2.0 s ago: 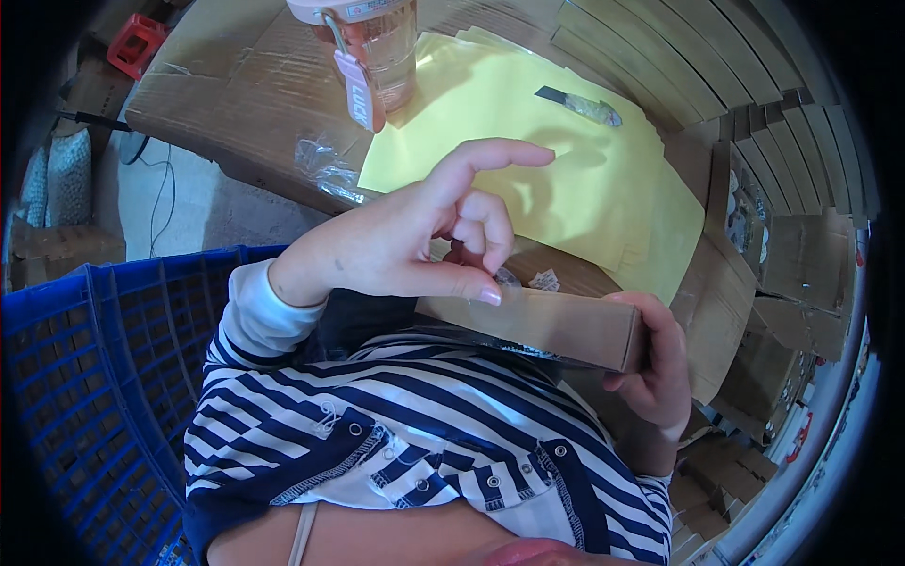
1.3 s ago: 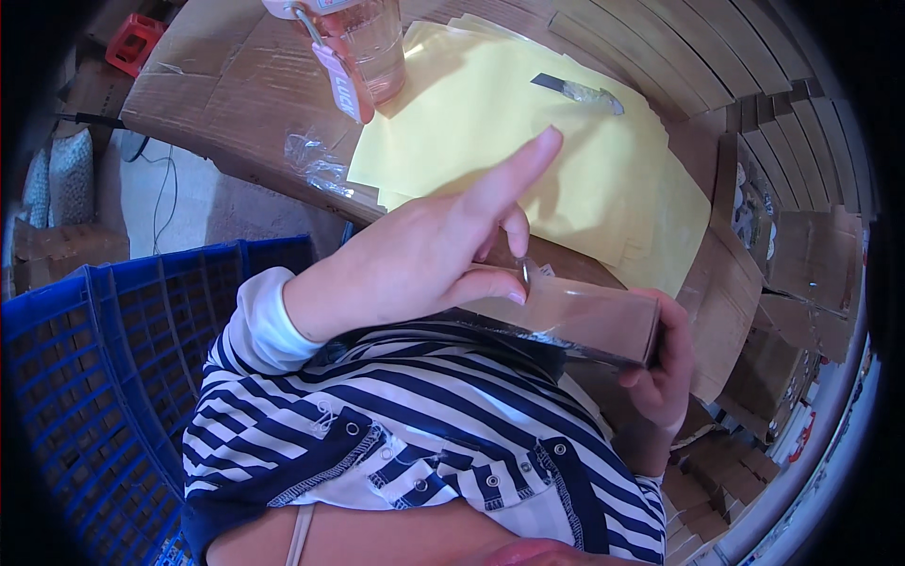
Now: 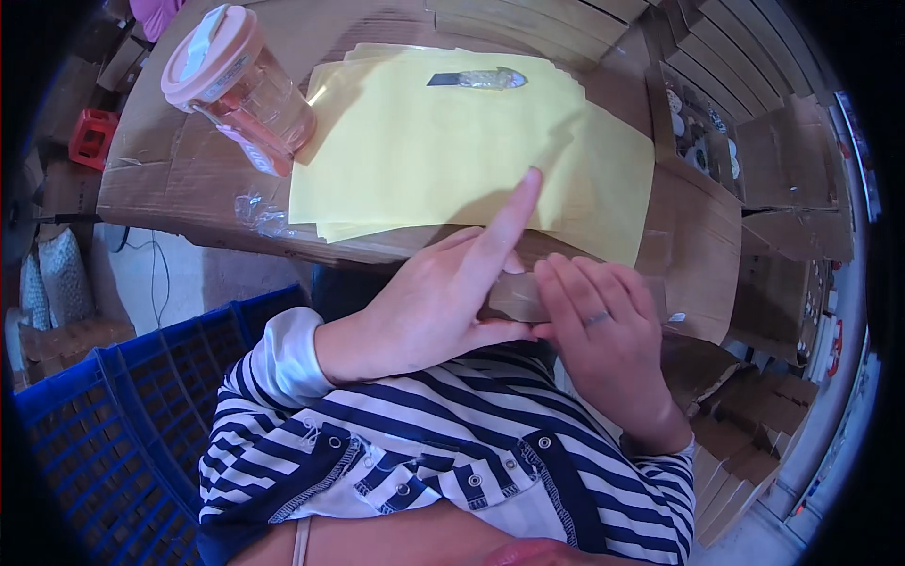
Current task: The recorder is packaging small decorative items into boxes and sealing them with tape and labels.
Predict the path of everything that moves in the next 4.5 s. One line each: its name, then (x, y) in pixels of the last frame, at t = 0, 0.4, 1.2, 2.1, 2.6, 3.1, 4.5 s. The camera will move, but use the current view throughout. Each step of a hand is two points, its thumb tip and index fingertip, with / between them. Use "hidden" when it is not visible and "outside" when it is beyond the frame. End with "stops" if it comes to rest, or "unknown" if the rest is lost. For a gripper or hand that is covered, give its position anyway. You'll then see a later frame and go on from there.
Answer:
cardboard ornament box with clear lid: (552, 297) (515, 284) (541, 312) (721, 197) (707, 154) (714, 127) (714, 127)
cardboard ornament box with clear lid: hidden hidden hidden outside outside outside (467, 331)
left hand: (526, 335)/(525, 168) (480, 308)/(432, 142) (502, 298)/(497, 265) (92, 296)/(122, 297) outside (235, 18)/(230, 26) (403, 350)/(401, 295)
right hand: (542, 323)/(551, 270) (545, 316)/(536, 257) (643, 333)/(624, 253) (791, 243)/(763, 211) (740, 205)/(726, 208) (729, 223)/(745, 224) (578, 230)/(598, 189)

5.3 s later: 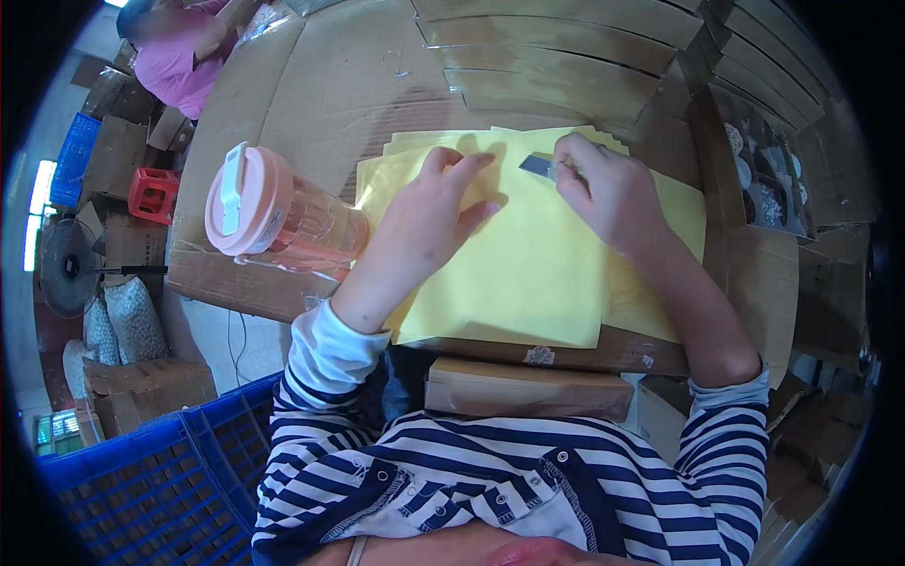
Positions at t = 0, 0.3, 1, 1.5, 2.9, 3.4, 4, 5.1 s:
blade with tape-wrapped handle: (559, 171) (559, 175) (551, 174) (558, 170) (546, 229) (547, 231) (565, 249) (558, 260)
yellow sticker backing sheet: (502, 248) (509, 247) (510, 246) (509, 242) (512, 238) (512, 241) (505, 229) (509, 224)
left hand: (494, 209)/(483, 165) (502, 200)/(501, 160) (492, 187)/(514, 164) (461, 148)/(459, 121) (490, 269)/(442, 162) (488, 268)/(441, 161) (488, 290)/(389, 176) (506, 288)/(518, 221)
right hand: (561, 171)/(569, 161) (564, 178)/(571, 169) (557, 177)/(563, 171) (563, 171)/(568, 166) (548, 229)/(551, 222) (549, 228)/(552, 225) (575, 246)/(580, 243) (560, 264)/(568, 257)

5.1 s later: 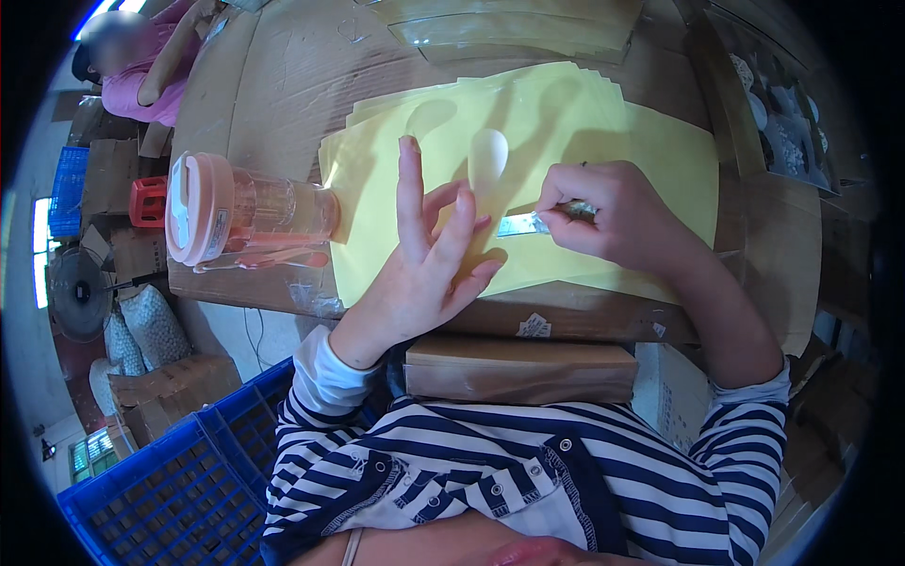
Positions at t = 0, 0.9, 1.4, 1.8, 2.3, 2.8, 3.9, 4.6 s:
cardboard ornament box with clear lid: (520, 371) (520, 371) (521, 372) (524, 371) (526, 369) (527, 362) (494, 376) (494, 375)
yellow sticker backing sheet: (481, 184) (471, 206) stops
clear round sticker: hidden (460, 362) (508, 409) (523, 389) (519, 372) hidden hidden hidden
clear round sticker: hidden (428, 426) (417, 463) (426, 450) (428, 430) (429, 431) (410, 381) (413, 334)
clear round sticker: hidden hidden (389, 459) (394, 447) (399, 429) (399, 430) (370, 356) hidden
left hand: (493, 254)/(482, 181) (385, 350)/(234, 172) (478, 410)/(486, 279) (481, 398)/(492, 269) (486, 377)/(503, 257) (488, 378)/(512, 252) (493, 330)/(515, 237) (503, 332)/(523, 250)
right hand: (551, 222)/(560, 215) (586, 364)/(575, 296) (566, 406)/(546, 365) (568, 406)/(549, 364) (571, 399)/(522, 401) (537, 409)/(539, 369) (525, 424)/(528, 372) (533, 421)/(507, 373)

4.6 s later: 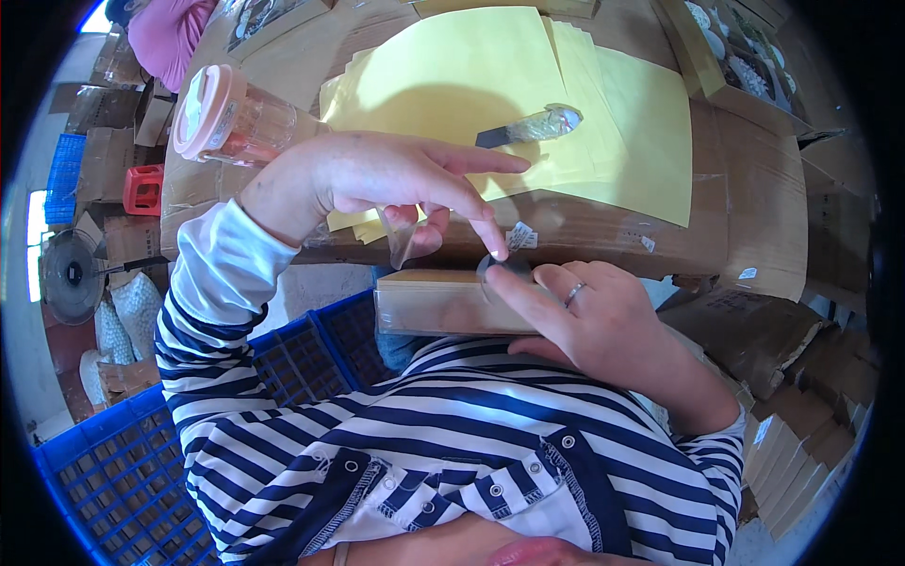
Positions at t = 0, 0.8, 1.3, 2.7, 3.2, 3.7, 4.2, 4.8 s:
cardboard ornament box with clear lid: (484, 303) (486, 295) (501, 275) stops
yellow sticker backing sheet: (450, 99) (450, 99) (450, 99) (474, 151) (453, 138) stops
clear round sticker: (400, 243) (412, 237) (314, 284) (428, 143) (443, 175) (443, 185) (443, 195) (533, 166)
clear round sticker: hidden hidden hidden hidden hidden hidden (421, 199) (227, 180)
left hand: (490, 223)/(508, 173) (497, 213)/(523, 165) (301, 174)/(359, 85) (400, 126)/(408, 126) (395, 153)/(412, 145) unknown
right hand: (527, 350)/(497, 282) (525, 330)/(507, 265) (534, 325)/(551, 257) (573, 209)/(565, 199) (501, 155)/(465, 142) (479, 189)/(445, 177) (473, 191)/(491, 187) (550, 168)/(562, 163)

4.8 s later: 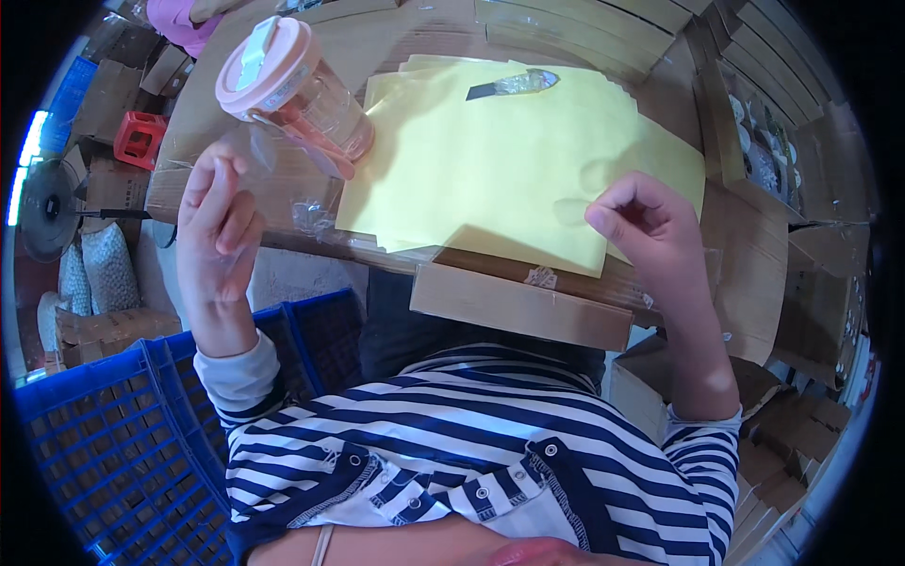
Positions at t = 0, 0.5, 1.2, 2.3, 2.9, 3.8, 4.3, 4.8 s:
cardboard ornament box with clear lid: (520, 307) (520, 307) (520, 307) (520, 307) (520, 307) (512, 297) (547, 323) (551, 325)
clear round sticker: (571, 212) (574, 200) hidden (552, 284) (597, 287) (577, 293) (663, 326) (653, 332)
clear round sticker: (254, 149) (279, 195) hidden hidden hidden hidden hidden hidden
left hand: (211, 157)/(229, 149) (227, 239)/(241, 200) (317, 364)/(287, 245) (418, 306)/(330, 252) (436, 418)/(482, 308) (382, 281)/(362, 254) (496, 306)/(499, 287) (509, 316)/(511, 285)
right hand: (587, 217)/(598, 215) (593, 209)/(594, 201) (517, 282)/(515, 198) (568, 291)/(566, 258) (609, 298)/(618, 289) (539, 348)/(574, 280) (603, 377)/(655, 305) (592, 377)/(645, 309)

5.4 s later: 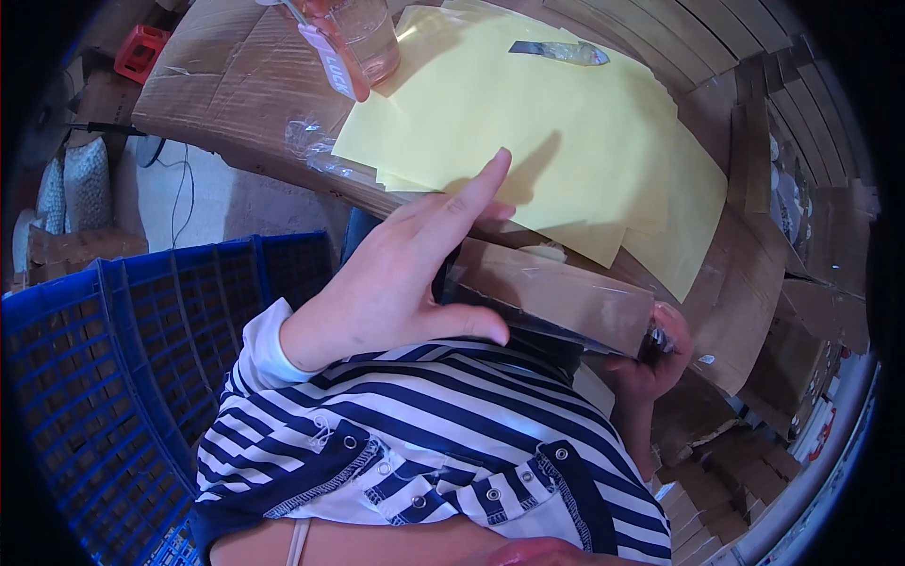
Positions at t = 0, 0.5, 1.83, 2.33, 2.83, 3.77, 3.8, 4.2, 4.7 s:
cardboard ornament box with clear lid: (552, 297) (573, 335) (569, 321) (569, 321) (515, 344) (494, 316) (492, 314) (507, 313) (553, 341)
blade with tape-wrapped handle: (560, 52) (560, 52) (560, 52) (560, 52) (560, 52) (562, 57) (556, 56) (690, 172) (706, 284)
left hand: (504, 340)/(510, 149) (505, 354)/(537, 299) (520, 240)/(515, 179) (550, 119)/(536, 106) (452, 326)/(487, 271) (447, 331)/(457, 286) (434, 329)/(439, 280) (420, 329)/(440, 266) (485, 360)/(527, 330)
right hand: (589, 371)/(658, 314) (617, 348)/(658, 332) (635, 283)/(643, 272) (604, 280)/(612, 267) (591, 332)/(601, 318) (564, 62)/(565, 43) (563, 66)/(562, 48) (683, 176)/(695, 163) (697, 282)/(712, 280)

